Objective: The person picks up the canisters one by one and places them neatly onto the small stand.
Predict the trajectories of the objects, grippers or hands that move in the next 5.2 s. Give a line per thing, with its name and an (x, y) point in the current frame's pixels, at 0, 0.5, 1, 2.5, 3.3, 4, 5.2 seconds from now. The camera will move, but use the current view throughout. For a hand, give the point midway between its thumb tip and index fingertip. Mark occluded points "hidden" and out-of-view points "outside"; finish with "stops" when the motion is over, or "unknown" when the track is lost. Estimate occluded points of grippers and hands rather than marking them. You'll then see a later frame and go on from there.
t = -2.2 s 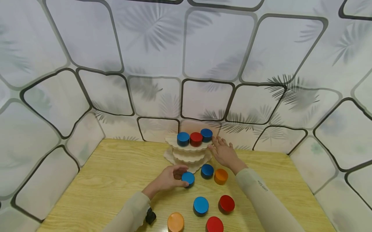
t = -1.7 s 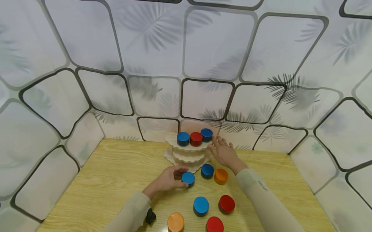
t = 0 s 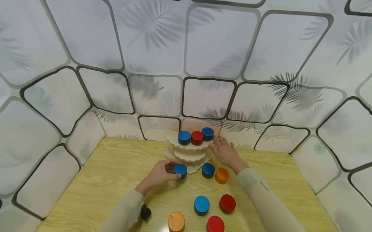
blue round canister: (181, 171) (170, 162) (166, 152) (168, 138) (172, 135) stops
left hand: (181, 170) (170, 160) (166, 150) (167, 135) (171, 133) (172, 132) (169, 131)

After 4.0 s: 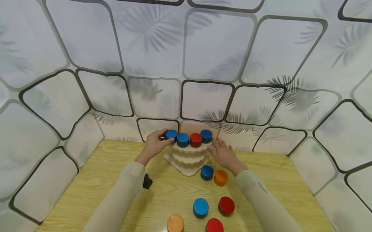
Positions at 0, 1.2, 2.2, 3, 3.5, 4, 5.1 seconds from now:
left hand: (171, 134) (168, 134) (166, 160) (173, 186) (174, 201) (176, 212) (175, 221)

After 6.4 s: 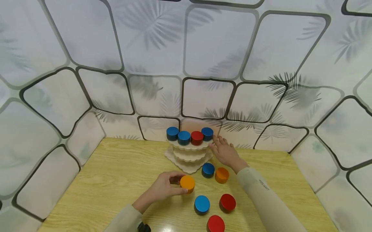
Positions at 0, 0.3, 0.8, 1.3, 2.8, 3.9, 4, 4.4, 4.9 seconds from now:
orange round canister: (187, 184) (191, 177) (196, 169) (197, 164) (198, 157) (199, 155) stops
left hand: (188, 182) (192, 176) (197, 168) (197, 164) (200, 156) stops

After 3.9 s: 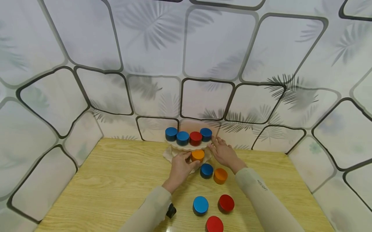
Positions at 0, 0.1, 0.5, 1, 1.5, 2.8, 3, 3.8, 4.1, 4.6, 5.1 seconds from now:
blue round canister: (201, 206) (201, 206) (201, 206) (201, 206) (201, 206) (201, 206) (201, 206) (201, 206) (200, 206) (196, 194) (192, 179)
left hand: (196, 157) (196, 156) (196, 155) (197, 157) (198, 157) (199, 193) (201, 198) (202, 204) (201, 204) (197, 193) (193, 177)

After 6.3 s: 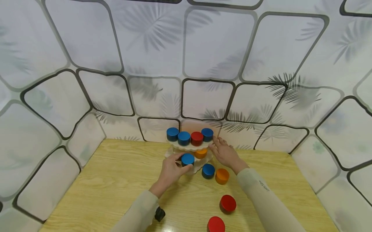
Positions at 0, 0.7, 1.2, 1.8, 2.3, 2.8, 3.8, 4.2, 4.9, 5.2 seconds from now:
left hand: (190, 159) (188, 156) (187, 155) (186, 154) (186, 154) (185, 157) (202, 198) (207, 213) (213, 220) (214, 221)

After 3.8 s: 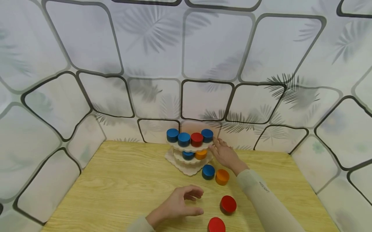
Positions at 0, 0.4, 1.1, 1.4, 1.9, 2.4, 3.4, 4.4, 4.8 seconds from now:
red round canister: (216, 226) (216, 226) (216, 226) (216, 226) (217, 226) (215, 225) (193, 195) (174, 166) (174, 162)
left hand: (202, 199) (208, 213) (214, 220) (215, 222) (216, 224) (215, 223) (193, 194) (175, 165) (175, 161)

